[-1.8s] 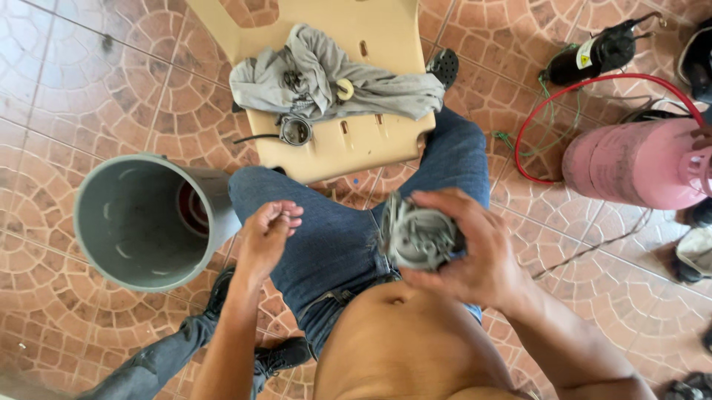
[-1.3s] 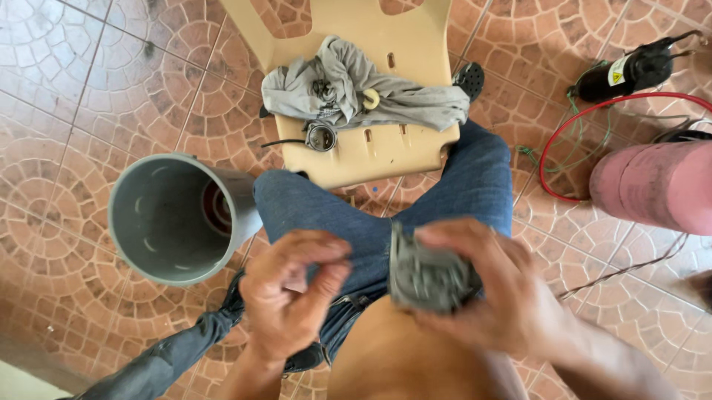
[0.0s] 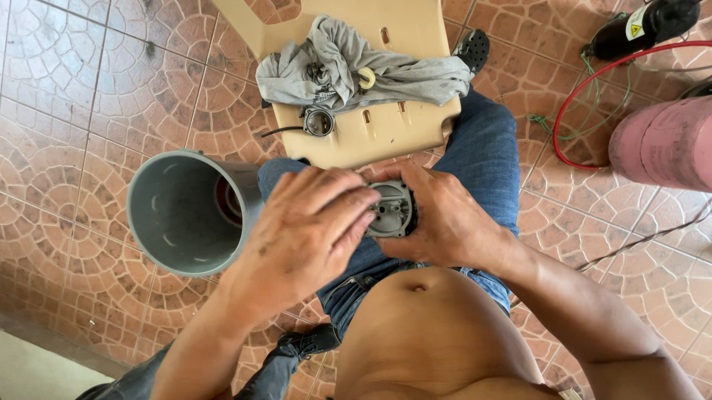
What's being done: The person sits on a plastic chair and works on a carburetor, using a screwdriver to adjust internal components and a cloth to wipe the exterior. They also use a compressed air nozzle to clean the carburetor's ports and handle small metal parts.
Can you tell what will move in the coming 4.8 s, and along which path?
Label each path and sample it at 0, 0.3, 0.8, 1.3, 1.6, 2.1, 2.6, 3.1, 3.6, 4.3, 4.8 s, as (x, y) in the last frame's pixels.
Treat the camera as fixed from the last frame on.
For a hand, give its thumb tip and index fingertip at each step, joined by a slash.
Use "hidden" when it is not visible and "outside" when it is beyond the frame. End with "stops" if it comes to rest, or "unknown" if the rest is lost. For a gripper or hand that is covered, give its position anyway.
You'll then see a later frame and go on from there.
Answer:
metal carburetor body: (388, 209) (386, 206) (376, 197) (361, 187) (356, 190) (366, 190) (352, 208) (398, 181) (378, 174) (291, 213) (223, 233)
left hand: (370, 221)/(372, 198) (359, 217)/(373, 194) (355, 208)/(343, 203) (354, 211)/(346, 208) (353, 214)/(344, 214) (353, 212)/(353, 176) (362, 206)/(370, 175) (395, 203)/(385, 212) (389, 198)/(385, 198) (327, 219)/(322, 210) (221, 266)/(232, 272)
right hand: (384, 239)/(377, 175) (379, 235)/(373, 171) (374, 223)/(373, 168) (368, 212)/(367, 169) (368, 216)/(360, 179) (356, 214)/(389, 160) (377, 248)/(418, 158) (418, 227)/(421, 168) (418, 214)/(407, 163) (367, 229)/(340, 182) (294, 241)/(271, 200)

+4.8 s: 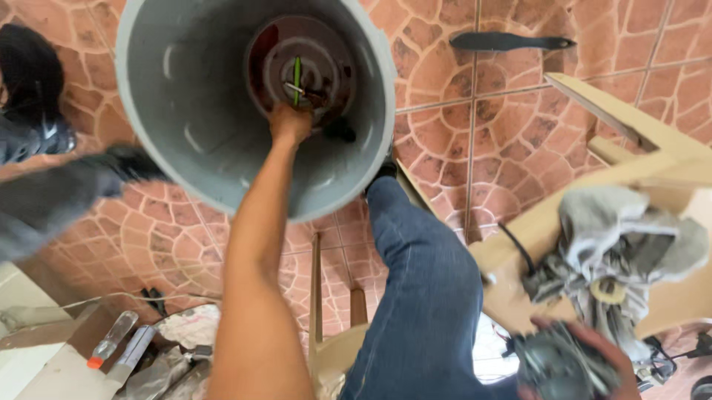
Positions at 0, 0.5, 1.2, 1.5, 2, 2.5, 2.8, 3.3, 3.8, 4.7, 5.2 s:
metal carburetor body: (562, 364) hidden hidden hidden outside outside outside outside stops
stubby black and orange screwdriver: (307, 94) (307, 94) (307, 94) (328, 118) (358, 151) (397, 187) (469, 196) outside outside outside outside
grey cloth rag: (617, 256) (617, 256) (617, 256) (617, 256) (617, 256) (617, 256) (617, 256) (617, 256) (667, 311) outside outside
left hand: (309, 102)/(302, 115) (313, 105)/(291, 130) (305, 127)/(300, 128) (300, 116)/(291, 116) (328, 157)/(313, 145) (358, 163)/(334, 161) (411, 163)/(396, 161) outside outside outside/(668, 396) (693, 399)/(652, 376)
right hand: (490, 338)/(534, 283) (517, 329)/(557, 285) (598, 362)/(638, 322) (633, 392)/(675, 350) outside outside (662, 395)/outside outside outside outside/(710, 399) outside

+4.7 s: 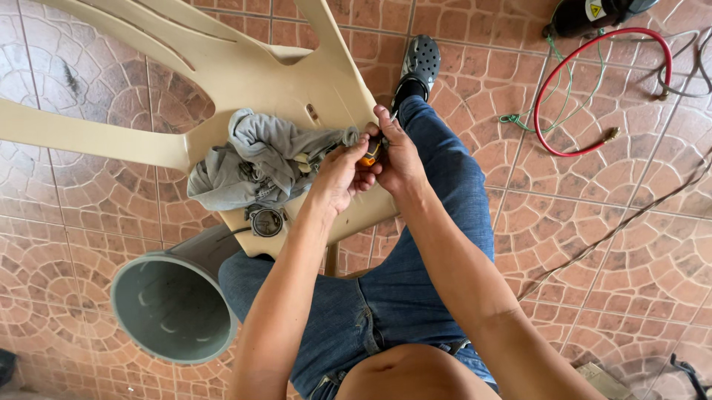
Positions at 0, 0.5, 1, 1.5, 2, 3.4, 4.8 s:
metal carburetor body: (341, 164) (341, 164) (341, 164) (341, 164) (341, 164) (341, 164) (338, 245)
stubby black and orange screwdriver: (369, 153) (382, 139) (389, 137) (381, 142) (373, 148) (268, 295) (270, 344)
left hand: (363, 139)/(367, 155) (360, 143)/(357, 159) (350, 123)/(349, 134) (368, 117)/(356, 117) (335, 96)/(350, 98) (237, 321)/(268, 293) (256, 390)/(224, 396)
right hand: (389, 109)/(377, 111) (401, 114)/(388, 125) (407, 138)/(406, 141) (382, 156)/(381, 155) (381, 144)/(378, 163) (316, 190)/(286, 146) (318, 322)/(303, 237)

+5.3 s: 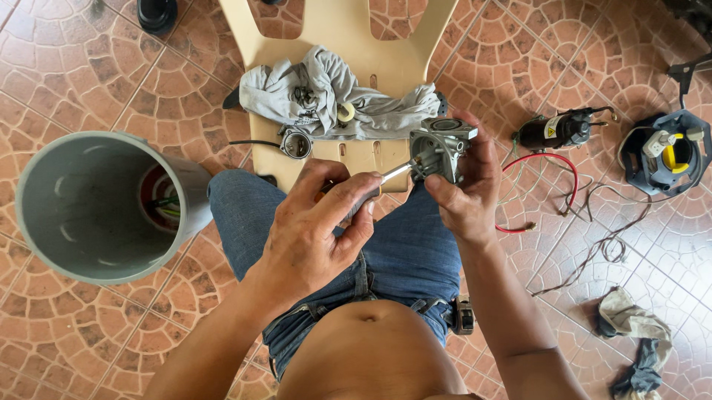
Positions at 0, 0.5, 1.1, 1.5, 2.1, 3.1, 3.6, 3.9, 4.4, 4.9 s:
metal carburetor body: (439, 151) (436, 153) (434, 155) (430, 159) (433, 162) (422, 160) stops
stubby black and orange screwdriver: (372, 188) (369, 190) (353, 189) (356, 189) (356, 195) (349, 194) (349, 187) (342, 187) stops
left hand: (370, 203)/(376, 174) (367, 204)/(376, 176) (369, 206)/(360, 167) (366, 199)/(358, 188) (353, 192)/(348, 190) (359, 207)/(331, 183) (347, 202)/(335, 159) (335, 196)/(321, 151) (356, 193)/(342, 170) (354, 197)/(341, 174)
right hand: (429, 179)/(459, 111) (427, 184)/(458, 116) (419, 186)/(452, 117) (417, 189)/(449, 119) (417, 193)/(457, 124) (413, 190)/(441, 125) stops

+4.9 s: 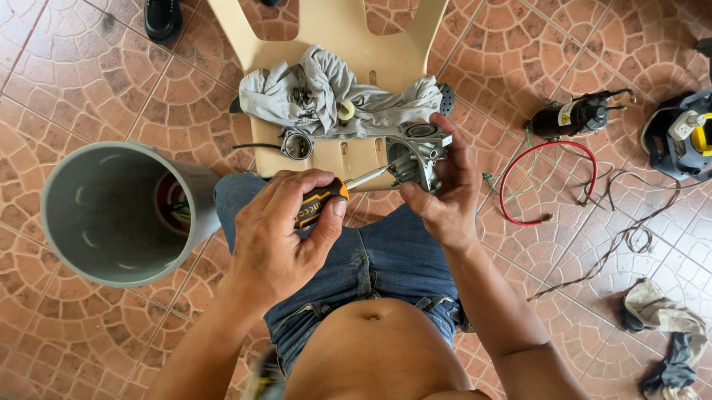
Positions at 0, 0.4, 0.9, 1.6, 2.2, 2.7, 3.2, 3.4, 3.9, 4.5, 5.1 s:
metal carburetor body: (417, 157) (418, 156) (415, 156) (416, 157) (416, 158) (415, 160) (414, 181) (411, 182) (407, 178) (497, 169) (449, 135)
stubby black and orange screwdriver: (332, 194) (333, 194) (331, 186) (337, 185) (335, 193) (334, 195) (336, 221) (335, 220) (334, 213) (401, 103) (380, 109)
left hand: (343, 200)/(329, 177) (343, 200)/(329, 178) (336, 194)/(320, 171) (333, 201)/(313, 162) (337, 207)/(325, 175) (335, 209)/(326, 180) (351, 225)/(347, 222) (344, 226)/(342, 220) (346, 219)/(339, 217) (392, 120)/(399, 99) (295, 82)/(296, 69)
right hand: (406, 189)/(437, 118) (404, 190)/(437, 118) (404, 187)/(434, 117) (404, 187)/(436, 118) (401, 189)/(436, 119) (400, 191)/(433, 121) (397, 212)/(429, 146) (396, 211)/(426, 141) (392, 204)/(420, 136) (528, 167)/(497, 142) (474, 133)/(450, 120)

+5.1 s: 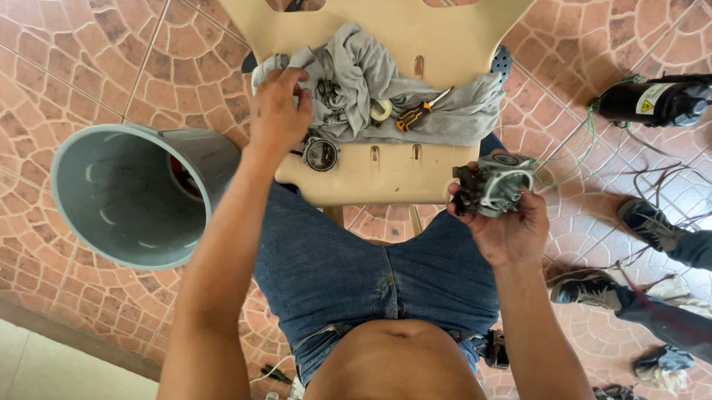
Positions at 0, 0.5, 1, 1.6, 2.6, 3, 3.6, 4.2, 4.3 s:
metal carburetor body: (495, 184) (471, 163) (470, 174) (506, 238) (475, 225) (480, 207) (450, 199) (443, 192) (442, 194)
left hand: (303, 93)/(304, 77) (314, 88)/(311, 69) (364, 151)/(363, 131) (457, 319)/(484, 277) (461, 295)/(483, 246) (469, 332)/(486, 301) (438, 284)/(474, 231) stops
right hand: (529, 191)/(498, 162) (492, 177)/(474, 133) (452, 200)/(479, 142) (465, 250)/(540, 201) (463, 231)/(515, 202) (443, 231)/(498, 173) (439, 212)/(430, 212) (439, 203)/(425, 199) (434, 208)/(426, 198)

